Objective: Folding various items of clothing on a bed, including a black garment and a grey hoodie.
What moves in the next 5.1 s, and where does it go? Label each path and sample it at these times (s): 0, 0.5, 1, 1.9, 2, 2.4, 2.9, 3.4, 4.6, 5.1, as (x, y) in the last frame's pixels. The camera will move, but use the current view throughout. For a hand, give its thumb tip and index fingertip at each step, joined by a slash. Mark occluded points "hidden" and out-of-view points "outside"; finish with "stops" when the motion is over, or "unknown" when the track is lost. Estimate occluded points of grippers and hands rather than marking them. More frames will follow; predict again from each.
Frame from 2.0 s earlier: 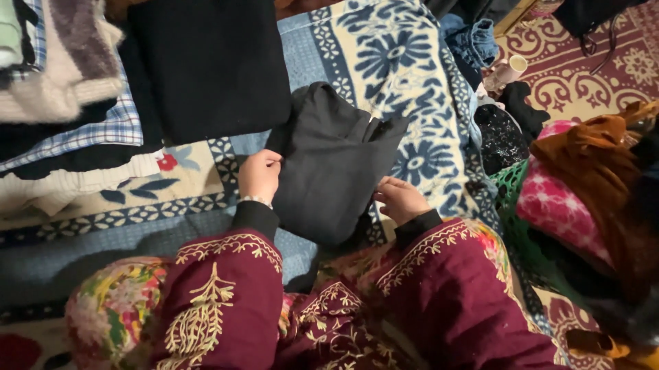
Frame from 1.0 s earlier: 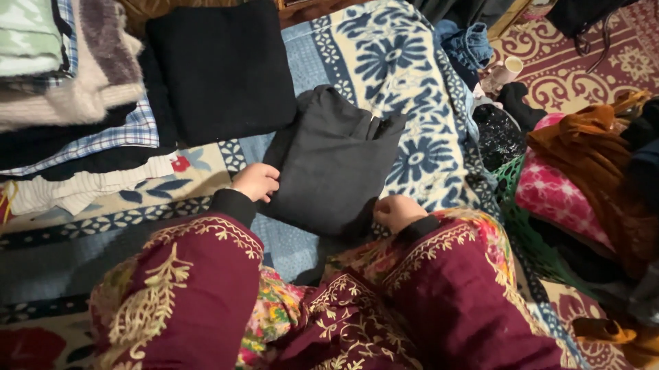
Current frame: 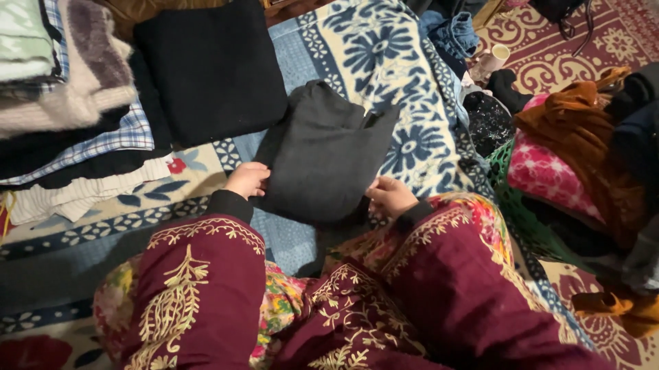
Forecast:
dark grey hoodie: (326, 154) (325, 161) (324, 161) (323, 159) (327, 159) (329, 157) (334, 159) (332, 157) (326, 163) (290, 83)
left hand: (273, 171)/(269, 168) (269, 197)/(267, 190) (274, 196)/(266, 186) (278, 157)/(269, 155) (277, 156)/(269, 154) (276, 145)/(276, 146) (278, 146)/(274, 142) (280, 146)/(276, 143) (302, 147)/(296, 148) (238, 91)/(232, 85)
right hand: (367, 191)/(368, 192) (363, 218)/(369, 211) (358, 215)/(365, 211) (379, 167)/(381, 168) (384, 170)/(386, 170) (389, 141)/(387, 146) (401, 150)/(408, 150) (400, 126)/(406, 128) (358, 153)/(365, 163) (332, 83)/(336, 83)

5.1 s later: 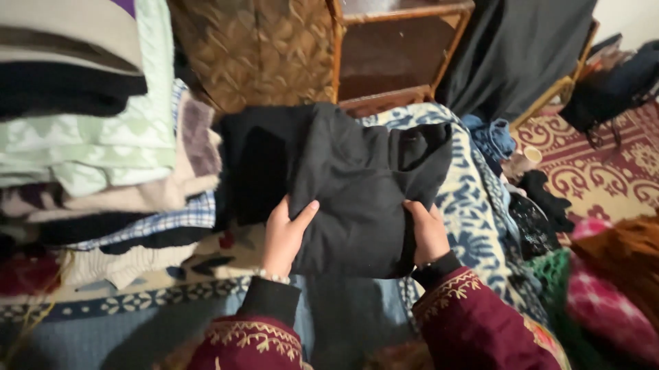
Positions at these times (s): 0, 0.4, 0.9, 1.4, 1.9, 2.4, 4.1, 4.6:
dark grey hoodie: (360, 193) (282, 136) (276, 151) stops
black garment with silver stars: (530, 226) (530, 226) (530, 226) (530, 226) (530, 226) (530, 226) (517, 227) (548, 207)
left hand: (316, 201)/(308, 190) (254, 167)/(220, 148) (287, 184)/(277, 156) (358, 219)/(365, 194) (366, 264)/(377, 235) (357, 262)/(369, 236) unknown
right hand: (401, 198)/(402, 196) (332, 129)/(355, 104) (286, 162)/(286, 131) (391, 223)/(388, 189) (450, 226)/(463, 197) (480, 209)/(493, 184) (499, 223)/(506, 226) (540, 179)/(536, 186)

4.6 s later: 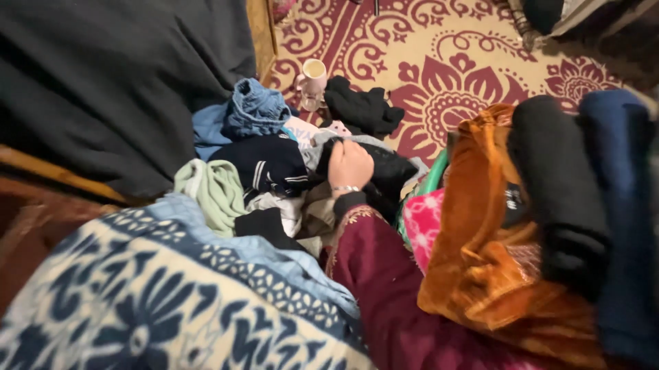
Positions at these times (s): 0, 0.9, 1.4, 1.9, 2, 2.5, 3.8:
black garment with silver stars: (373, 170) hidden outside outside outside outside outside
left hand: (257, 322)/(234, 254) outside outside outside outside outside outside

